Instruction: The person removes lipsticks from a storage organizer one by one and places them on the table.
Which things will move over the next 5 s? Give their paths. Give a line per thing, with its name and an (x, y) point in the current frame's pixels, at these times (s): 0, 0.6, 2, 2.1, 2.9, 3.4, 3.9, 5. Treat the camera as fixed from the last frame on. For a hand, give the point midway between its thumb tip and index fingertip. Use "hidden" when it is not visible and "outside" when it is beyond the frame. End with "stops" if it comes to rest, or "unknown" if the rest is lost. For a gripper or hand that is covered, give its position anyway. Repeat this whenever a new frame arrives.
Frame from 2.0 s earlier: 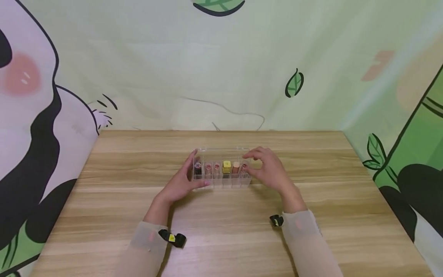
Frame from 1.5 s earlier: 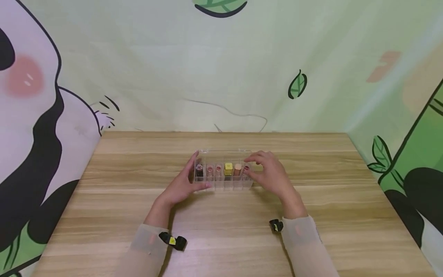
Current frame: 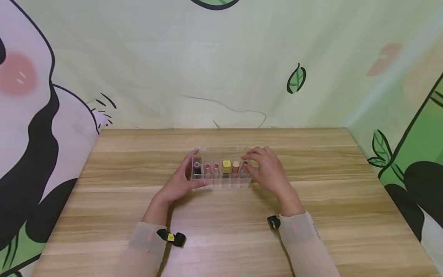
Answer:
clear-capped pink lipstick: (244, 167) (245, 165) (251, 153) (251, 153) (259, 150) (261, 150) (261, 155) (259, 161)
right hand: (238, 161) (240, 159) (249, 148) (250, 147) (258, 144) (259, 145) (256, 150) (253, 156)

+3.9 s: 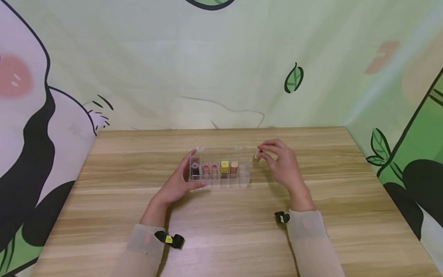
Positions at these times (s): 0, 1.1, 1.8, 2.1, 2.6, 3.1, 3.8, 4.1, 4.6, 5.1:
right hand: (254, 151) (252, 156) (251, 155) (250, 154) (237, 157) (230, 162) (228, 165) (229, 164) (231, 160) (234, 157)

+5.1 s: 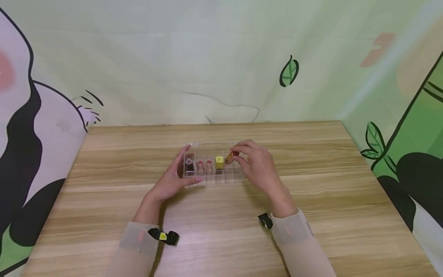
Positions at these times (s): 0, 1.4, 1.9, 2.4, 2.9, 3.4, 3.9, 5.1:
orange-brown lipstick: (230, 157) (242, 147) (246, 145) (252, 143) (255, 142) (258, 141) (263, 141) (262, 149)
right hand: (229, 153) (243, 143) (248, 141) (254, 139) (256, 139) (260, 137) (263, 137) (260, 144)

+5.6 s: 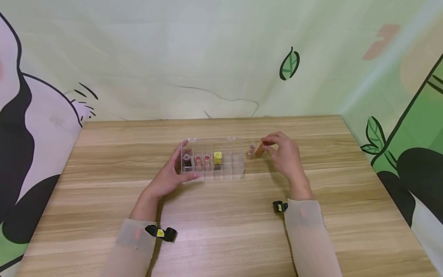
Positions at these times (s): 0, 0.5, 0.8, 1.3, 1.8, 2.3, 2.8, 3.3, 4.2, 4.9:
right hand: (257, 144) (256, 145) (255, 145) (254, 145) (253, 142) (247, 142) (237, 145) (230, 149) (224, 152) (218, 152)

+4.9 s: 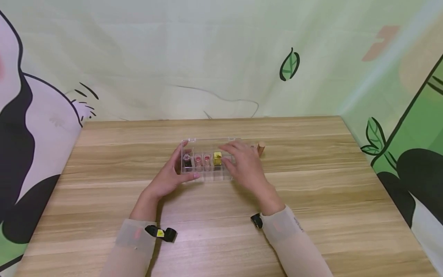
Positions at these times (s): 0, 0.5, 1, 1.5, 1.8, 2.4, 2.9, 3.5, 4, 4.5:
square gold lipstick: (217, 159) (217, 159) (217, 160) (218, 160) (218, 160) (218, 160) (218, 159) (218, 158) (220, 155) (223, 151)

